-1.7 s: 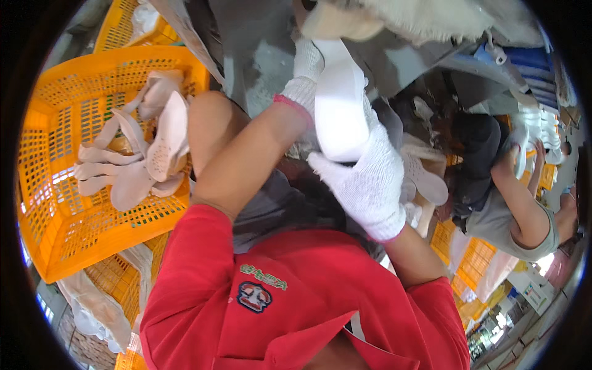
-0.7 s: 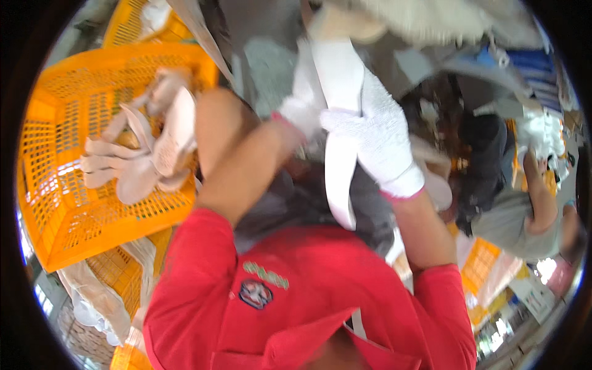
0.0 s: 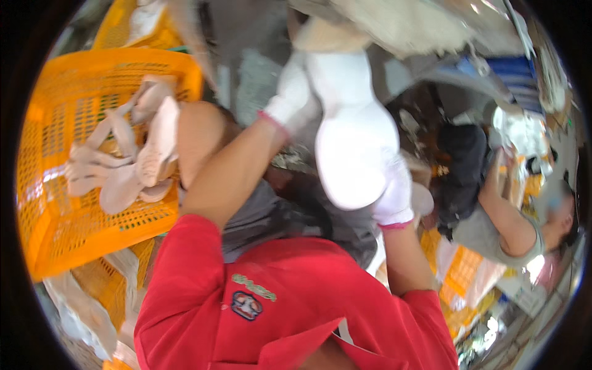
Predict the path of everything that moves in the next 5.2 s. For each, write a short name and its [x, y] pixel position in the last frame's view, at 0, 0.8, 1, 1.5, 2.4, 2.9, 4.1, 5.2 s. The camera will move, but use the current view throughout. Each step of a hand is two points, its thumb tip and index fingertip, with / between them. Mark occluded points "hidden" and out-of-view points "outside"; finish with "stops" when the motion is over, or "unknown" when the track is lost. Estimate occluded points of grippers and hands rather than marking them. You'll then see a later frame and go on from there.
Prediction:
white perforated shoe sole: hidden [195, 153] [241, 249] [397, 153] [336, 82] [402, 96] [380, 96] [323, 63]
white perforated shoe sole: [158, 142] [163, 134] [234, 184] [159, 155] stops
left hand: [312, 57]/[332, 56] [134, 152]/[137, 140] [178, 179]/[179, 165] [263, 121]/[241, 97] [314, 88]/[294, 60] [378, 69]/[379, 67] [367, 65]/[374, 70] [322, 49]/[330, 55]
right hand: [380, 163]/[372, 151] [324, 224]/[351, 137] [252, 256]/[244, 156] [420, 204]/[422, 187] [386, 61]/[380, 60] [405, 127]/[441, 103] [387, 138]/[383, 104] [321, 79]/[320, 71]

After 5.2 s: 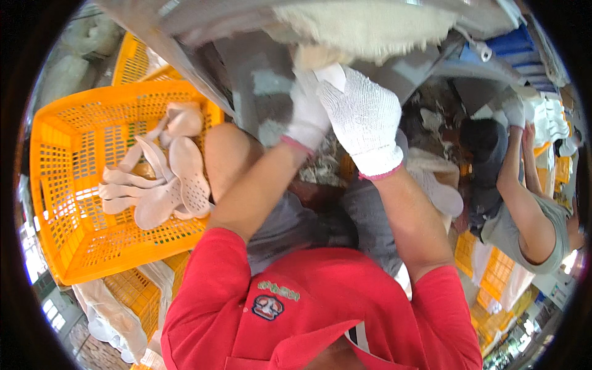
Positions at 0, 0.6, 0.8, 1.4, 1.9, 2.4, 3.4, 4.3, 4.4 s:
white perforated shoe sole: [330, 78] [336, 132] [343, 132] [329, 82] [345, 135] [345, 142] hidden hidden hidden
white perforated shoe sole: [190, 176] [190, 176] [190, 176] [190, 176] [190, 176] [190, 176] [170, 161] [396, 143] [405, 142]
left hand: [327, 64]/[338, 68] [319, 53]/[343, 60] [330, 71]/[354, 77] [293, 71]/[320, 63] [352, 74]/[351, 70] [297, 75]/[325, 71] [186, 144]/[178, 140] [368, 104]/[375, 102] [371, 95]/[380, 93]
right hand: [328, 95]/[327, 87] [317, 155]/[325, 125] [327, 190]/[361, 136] [304, 111]/[312, 89] [315, 110]/[312, 90] [356, 172]/[361, 138] [461, 205]/[466, 200] [412, 201]/[432, 172] [415, 192]/[437, 162]

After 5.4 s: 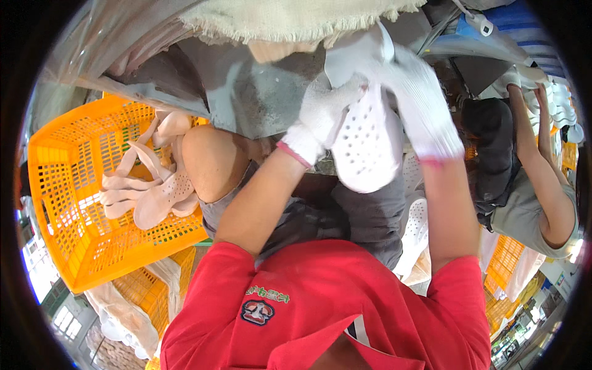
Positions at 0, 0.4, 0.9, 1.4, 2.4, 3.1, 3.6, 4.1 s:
white perforated shoe sole: [364, 116] [400, 60] [349, 50] [357, 111] [307, 89] [322, 140] [326, 133] [304, 78]
left hand: [358, 77]/[358, 66] [360, 36]/[371, 36] [327, 55]/[297, 53] [358, 71]/[355, 73] [293, 51]/[313, 52] [286, 42]/[319, 40] [282, 69]/[337, 70] [276, 52]/[317, 48]
right hand: [372, 74]/[374, 55] [402, 90]/[459, 63] [379, 55]/[374, 37] [372, 53]/[380, 38] [295, 99]/[298, 82] [299, 146]/[303, 80] [316, 209]/[349, 150] [285, 111]/[313, 82]

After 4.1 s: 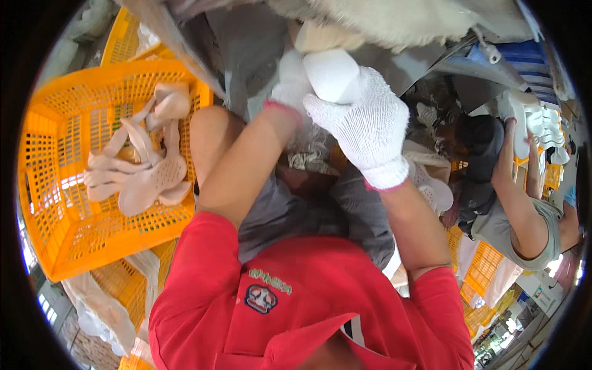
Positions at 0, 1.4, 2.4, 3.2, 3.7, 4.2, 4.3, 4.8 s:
white perforated shoe sole: [331, 76] [433, 178] hidden hidden hidden hidden hidden hidden
white perforated shoe sole: [140, 141] [140, 141] [381, 129] [337, 101] [399, 78] [366, 46] [351, 51] [371, 106]
left hand: [297, 47]/[337, 50] [257, 105]/[251, 110] [376, 99]/[377, 94] [359, 96]/[350, 76] [387, 52]/[387, 55] [356, 34]/[358, 39] [338, 49]/[318, 54] [376, 73]/[374, 68]
right hand: [309, 104]/[339, 81] [404, 162]/[409, 140] [416, 193]/[431, 167] [389, 52]/[384, 48] [419, 114]/[468, 94] [399, 58]/[431, 48] [391, 67]/[406, 45] [387, 85]/[383, 54]

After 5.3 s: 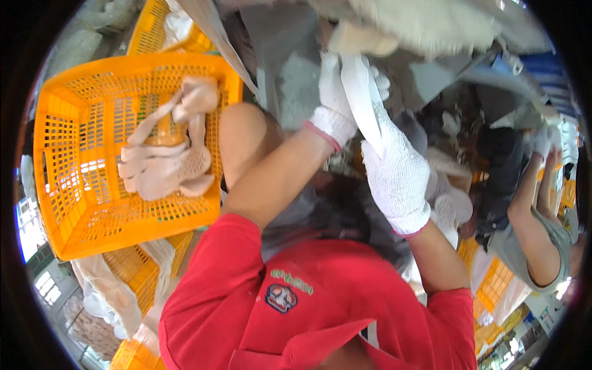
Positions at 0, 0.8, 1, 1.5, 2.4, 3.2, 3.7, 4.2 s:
white perforated shoe sole: [362, 102] [378, 141] [355, 117] [371, 90] [370, 129] [386, 158] hidden hidden
white perforated shoe sole: [197, 101] [197, 101] [197, 101] [197, 101] [197, 101] [197, 101] [222, 117] [413, 141]
left hand: [326, 49]/[364, 61] [347, 52]/[367, 60] [337, 21]/[366, 28] [333, 31]/[363, 34] [367, 56]/[372, 53] [307, 84]/[309, 88] [240, 128]/[238, 120] [402, 98]/[406, 96]
right hand: [369, 134]/[369, 96] [348, 105]/[357, 86] [342, 113]/[351, 72] [343, 121]/[365, 85] [332, 138]/[354, 63] [429, 182]/[438, 165] [435, 210]/[437, 195] [427, 201]/[455, 171]

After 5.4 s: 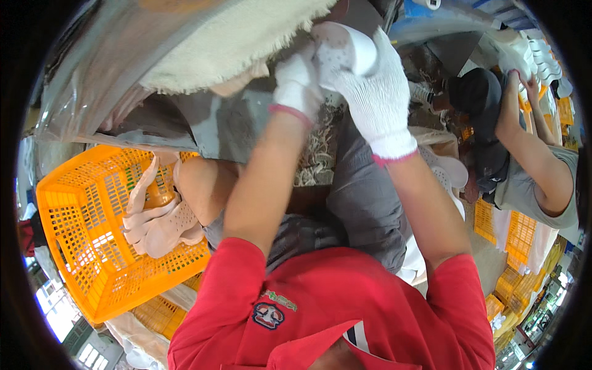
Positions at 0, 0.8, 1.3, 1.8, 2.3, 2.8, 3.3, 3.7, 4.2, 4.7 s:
white perforated shoe sole: [342, 51] [318, 103] [292, 88] [297, 129] [295, 125] [283, 89] [309, 156] [316, 137] [297, 146] [443, 170]
left hand: [319, 46]/[314, 44] [293, 74]/[322, 72] [292, 79]/[301, 71] [286, 62]/[300, 63] [259, 62]/[287, 51] [250, 76]/[282, 63] [255, 83]/[281, 67] [252, 79]/[274, 66] [280, 83]/[293, 91] [305, 150]/[305, 145]
right hand: [339, 68]/[381, 31] [340, 149]/[317, 126] [285, 113]/[276, 93] [270, 148]/[260, 111] [278, 176]/[285, 123] [274, 125]/[284, 101] [255, 131]/[258, 108] [318, 153]/[316, 127] [318, 179]/[339, 138] [440, 173]/[444, 166]

